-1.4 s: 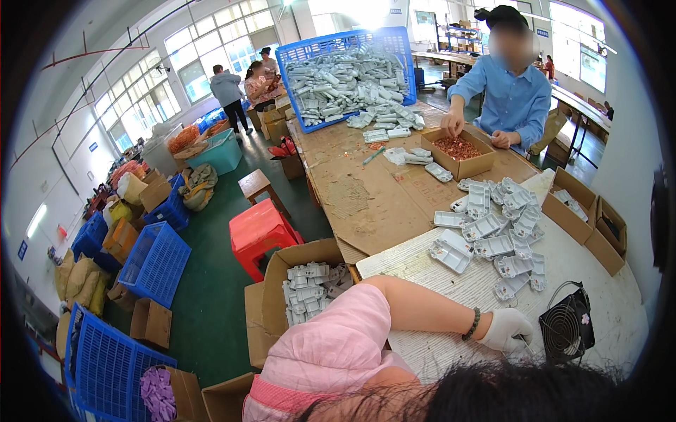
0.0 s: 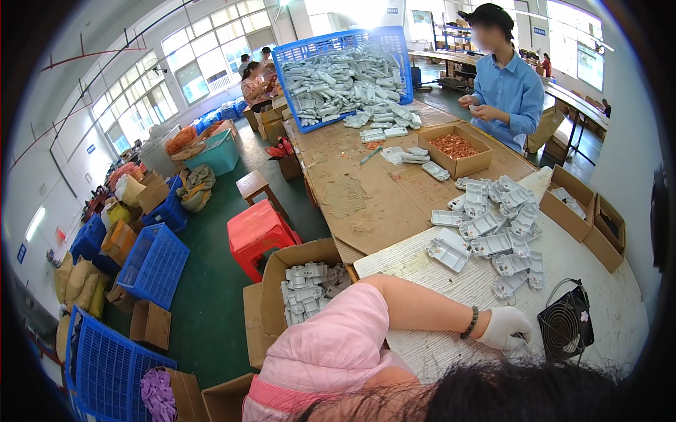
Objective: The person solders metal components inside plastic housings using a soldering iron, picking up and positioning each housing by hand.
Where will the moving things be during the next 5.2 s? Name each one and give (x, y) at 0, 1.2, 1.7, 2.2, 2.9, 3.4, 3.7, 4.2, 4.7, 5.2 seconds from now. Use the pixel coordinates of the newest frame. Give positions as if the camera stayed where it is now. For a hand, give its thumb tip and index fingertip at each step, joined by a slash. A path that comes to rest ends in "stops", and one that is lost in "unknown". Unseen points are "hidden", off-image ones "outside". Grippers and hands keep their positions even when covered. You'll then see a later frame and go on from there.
soldering iron: hidden (537, 388) (536, 387) (535, 387) (549, 383) stops
gray plastic housing: (536, 270) (536, 270) (536, 270) (536, 270) (536, 270) (536, 270) (536, 270) (536, 270) (535, 296) (535, 301)
left hand: (519, 345)/(521, 342) (507, 336)/(507, 334) (507, 336)/(506, 333) (507, 336)/(506, 333) (505, 338)/(508, 335) (510, 307)/(516, 298) (510, 312)/(517, 305) (510, 319)/(521, 309) (507, 319)/(517, 306) (508, 314)/(513, 303)
right hand: (561, 382)/(551, 380) (542, 383)/(536, 383) (540, 382)/(535, 381) (538, 383)/(535, 381) (554, 379)/(547, 380) stops

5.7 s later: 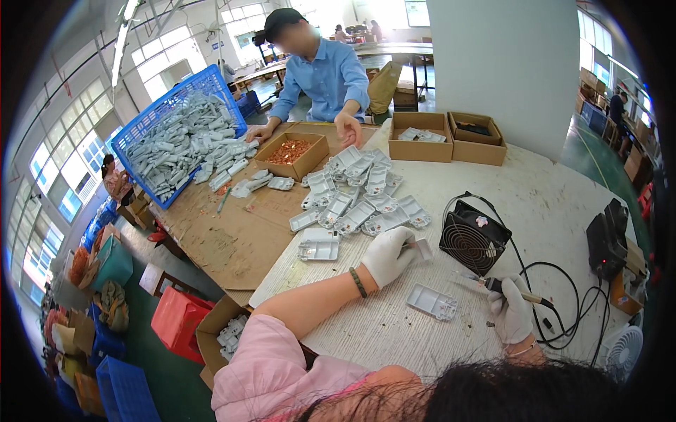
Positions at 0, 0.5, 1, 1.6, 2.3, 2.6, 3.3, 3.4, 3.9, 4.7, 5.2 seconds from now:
soldering iron: (505, 289) (503, 289) (504, 289) (503, 289) (502, 289) (502, 290) (502, 289) (502, 289) (503, 289) (496, 289) (491, 291)
gray plastic housing: (419, 251) (410, 253) (424, 267) (428, 270) (433, 272) (434, 273) (434, 270) (434, 270) (435, 270) (436, 270) (440, 273)
left hand: (412, 254)/(412, 238) (403, 244)/(411, 221) (412, 254)/(410, 244) (417, 262)/(419, 252) (424, 273)/(425, 257) (422, 279)/(427, 261) stops
right hand: (507, 281)/(502, 284) (506, 280)/(501, 285) (506, 281)/(500, 285) (504, 282)/(500, 286) (504, 283)/(499, 285) (504, 284)/(499, 286) (504, 283)/(498, 287) (504, 283)/(498, 286) (504, 284)/(498, 285) (499, 284)/(492, 286) (493, 289)/(488, 288)

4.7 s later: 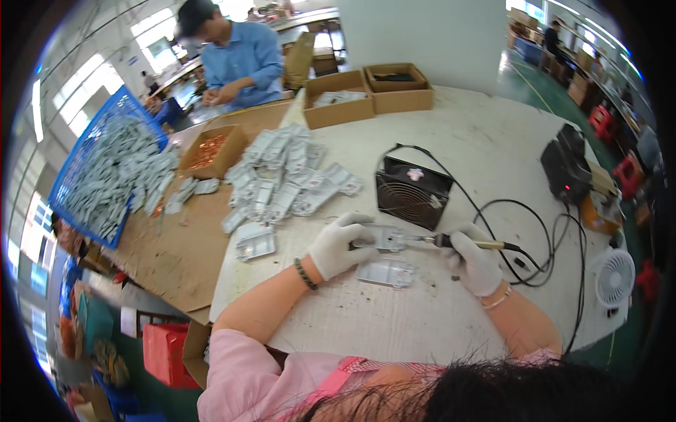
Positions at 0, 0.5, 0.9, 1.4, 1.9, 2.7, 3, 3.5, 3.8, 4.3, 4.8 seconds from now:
gray plastic housing: (382, 238) (393, 238) (392, 237) (391, 236) (390, 237) (390, 267) stops
gray plastic housing: (312, 200) (312, 200) (312, 200) (312, 200) (312, 200) (332, 196) (354, 214) (352, 217) (355, 217) (341, 204) (341, 221)
left hand: (373, 254)/(371, 240) (374, 257)/(370, 249) (374, 256)/(370, 248) (374, 257)/(370, 249) (373, 256)/(369, 248) (345, 222)/(337, 207) (353, 228)/(350, 219) (352, 224)/(347, 215) (357, 232)/(348, 221) (352, 219)/(340, 197) (341, 211)/(340, 198)

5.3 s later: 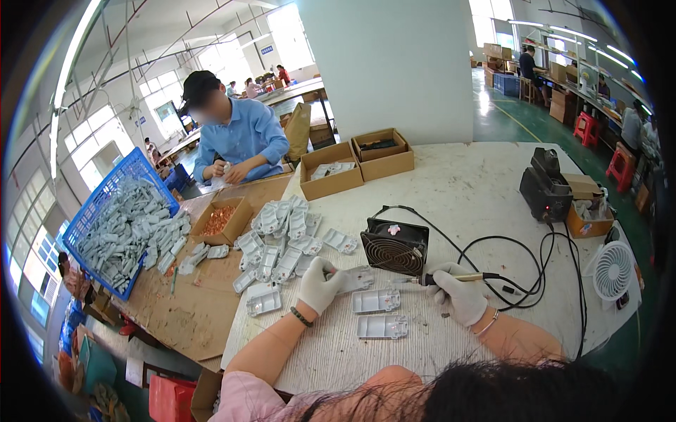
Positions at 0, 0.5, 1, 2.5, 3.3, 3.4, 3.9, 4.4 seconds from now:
soldering iron: (440, 279) (440, 282) (435, 288) (432, 290) (425, 278) (423, 278) (424, 278) (432, 278)
gray plastic housing: (355, 281) (371, 298) (373, 298) (376, 302) (375, 308) stops
gray plastic housing: hidden (307, 264) (307, 264) (307, 264) (311, 261) (312, 261) (314, 259) (333, 268)
left hand: (340, 274)/(330, 272) (359, 290)/(351, 289) (361, 293)/(353, 291) (364, 295)/(355, 293) (323, 270)/(317, 264) (321, 267)/(314, 260) (316, 268)/(306, 268) (328, 269)/(325, 275)
right hand: (439, 275)/(433, 277) (439, 278)/(433, 281) (436, 286)/(429, 286) (431, 288)/(426, 289) (420, 274)/(415, 279) (418, 274)/(413, 279) (421, 273)/(415, 279) (431, 273)/(425, 276)

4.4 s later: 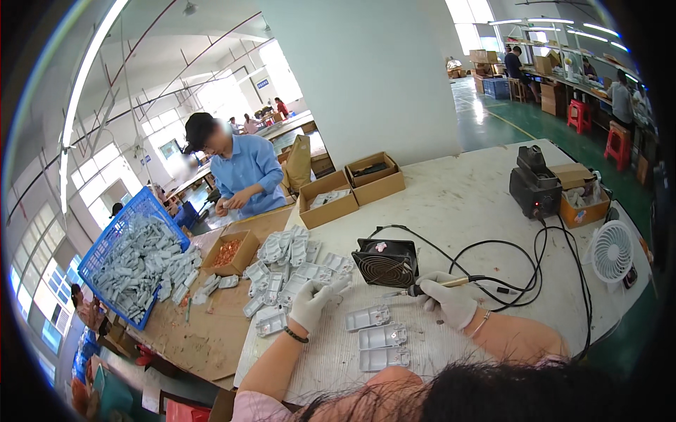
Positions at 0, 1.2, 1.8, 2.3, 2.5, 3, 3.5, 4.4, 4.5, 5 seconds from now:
gray plastic housing: (334, 288) (379, 304) (379, 304) (379, 304) (379, 304) (379, 308) (372, 328) stops
gray plastic housing: (315, 273) (315, 273) (315, 273) (315, 273) (315, 273) (315, 273) (315, 273) (344, 289) (345, 290) (336, 287)
left hand: (330, 289)/(327, 295) (368, 321)/(363, 316) unknown

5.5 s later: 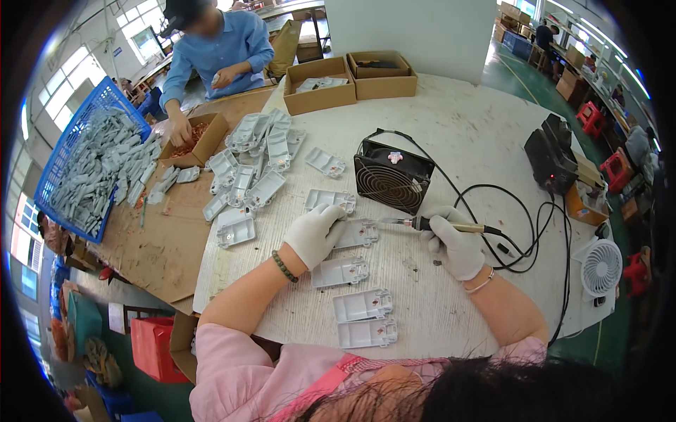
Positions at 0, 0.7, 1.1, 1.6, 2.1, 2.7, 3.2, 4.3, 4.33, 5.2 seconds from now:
soldering iron: (434, 225) (423, 236) (438, 221) (443, 217) (443, 218) (442, 218) (442, 218) (420, 243) (420, 243) (434, 224)
gray plastic housing: (355, 234) (357, 235) (356, 230) (318, 199) (331, 219) (330, 221) (336, 227) (357, 245) (357, 245) (354, 263)
gray plastic housing: (331, 202) (331, 202) (331, 202) (331, 202) (331, 202) (331, 202) (331, 202) (331, 202) (331, 202) (356, 222)
left hand: (343, 225)/(340, 218) (345, 225)/(344, 220) (341, 222)/(343, 214) (311, 196)/(326, 188) (331, 215)/(335, 212) (334, 213)/(335, 212) (340, 230)/(341, 223) (348, 234)/(350, 229) (348, 234)/(350, 229) (345, 238)/(341, 230)
right hand: (436, 220)/(428, 219) (422, 236)/(415, 231) (440, 217)/(431, 216) (445, 210)/(439, 213) (445, 211)/(437, 212) unknown

